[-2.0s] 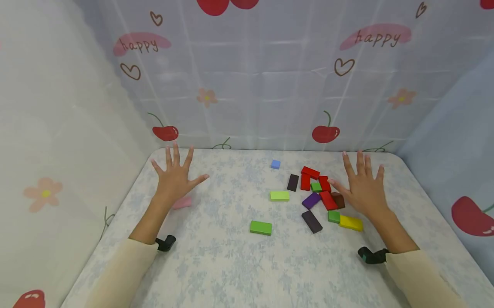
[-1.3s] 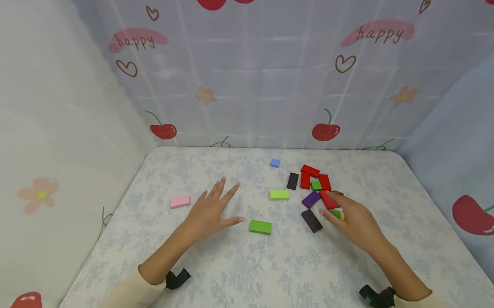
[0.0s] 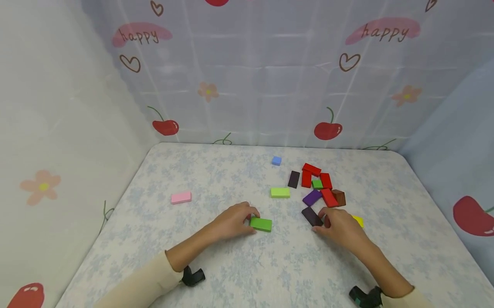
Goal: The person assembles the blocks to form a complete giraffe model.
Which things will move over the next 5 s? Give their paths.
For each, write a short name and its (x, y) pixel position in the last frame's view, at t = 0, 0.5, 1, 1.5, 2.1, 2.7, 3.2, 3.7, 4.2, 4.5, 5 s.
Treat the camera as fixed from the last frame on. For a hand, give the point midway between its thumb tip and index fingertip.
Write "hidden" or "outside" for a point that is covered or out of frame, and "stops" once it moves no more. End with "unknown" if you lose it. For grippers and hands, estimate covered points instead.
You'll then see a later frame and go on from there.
green rectangular block: (261, 224) (250, 218) (240, 208) stops
black rectangular block: (312, 217) (303, 216) (273, 224) (259, 227) (248, 222) (242, 221) stops
left hand: (260, 226) (249, 219) (240, 211) (238, 207) stops
right hand: (318, 226) (311, 224) (282, 229) (267, 230) (257, 226) (252, 225) (247, 225) (253, 213) (279, 193) (287, 191) (287, 195)

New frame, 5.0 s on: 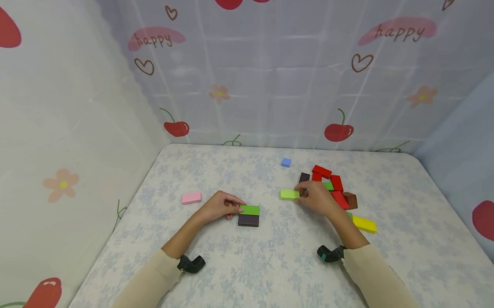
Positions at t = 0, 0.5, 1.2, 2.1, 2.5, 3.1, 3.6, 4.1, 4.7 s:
lime green rectangular block: (289, 194) (283, 200) (271, 210) stops
black rectangular block: (304, 178) (304, 178) (304, 178) (304, 178) (304, 178) (304, 178) (304, 179) (300, 180) (294, 185)
right hand: (297, 196) (291, 203) (278, 214) (276, 215) (276, 215) (283, 201) (302, 181) (299, 182) (298, 189)

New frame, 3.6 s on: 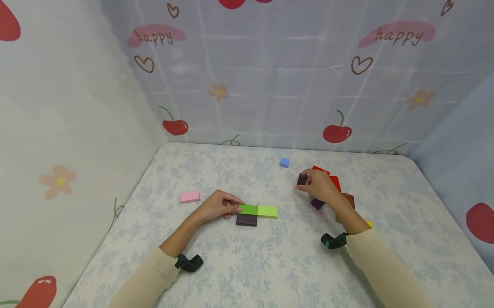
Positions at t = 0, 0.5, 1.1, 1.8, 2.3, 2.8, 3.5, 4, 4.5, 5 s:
black rectangular block: (303, 180) (299, 180) (293, 185) (280, 206) (275, 221) (275, 225) (274, 225) (270, 222) stops
right hand: (301, 182) (297, 183) (297, 189) (285, 210) (280, 224) (280, 228) (285, 230) (281, 230) (278, 228) (277, 228)

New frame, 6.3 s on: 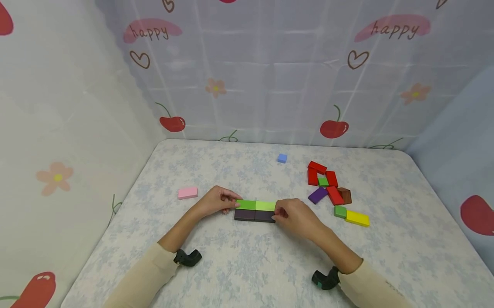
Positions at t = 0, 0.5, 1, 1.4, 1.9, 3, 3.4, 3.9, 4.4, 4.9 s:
purple rectangular block: (318, 195) (317, 196) (317, 196) (316, 195) (314, 198) (308, 198) (307, 199) (303, 200) (290, 204) (267, 223)
right hand: (277, 219) (298, 199) (320, 193) (319, 197) (314, 199) (310, 200) (309, 201) (306, 202) (292, 207) (268, 227)

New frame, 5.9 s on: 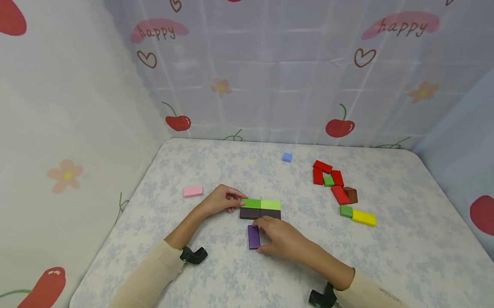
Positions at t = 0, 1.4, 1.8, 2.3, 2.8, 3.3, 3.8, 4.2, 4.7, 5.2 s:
purple rectangular block: (254, 237) (243, 228) stops
red rectangular block: (340, 195) (340, 195) (340, 195) (340, 195) (338, 194) (337, 194) (332, 197) (327, 195) (298, 216) (286, 232)
right hand: (256, 239) (246, 234) (253, 226) (302, 198) (341, 193) (339, 197) (332, 198) (328, 197) (301, 219) (288, 234)

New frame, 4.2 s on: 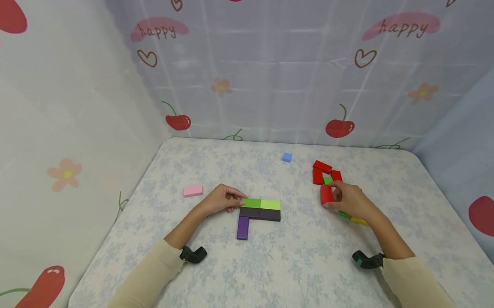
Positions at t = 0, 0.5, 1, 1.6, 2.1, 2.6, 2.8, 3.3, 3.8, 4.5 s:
red rectangular block: (326, 195) (298, 216) (285, 232) (280, 232) (276, 230) stops
small green square block: (344, 214) (344, 214) (344, 214) (344, 214) (344, 214) (344, 214) (344, 214) (345, 209) (335, 208) (284, 228)
right hand: (328, 197) (301, 219) (287, 234) (283, 239) (278, 237) (290, 226) (307, 215) (344, 209) (336, 211) (287, 231)

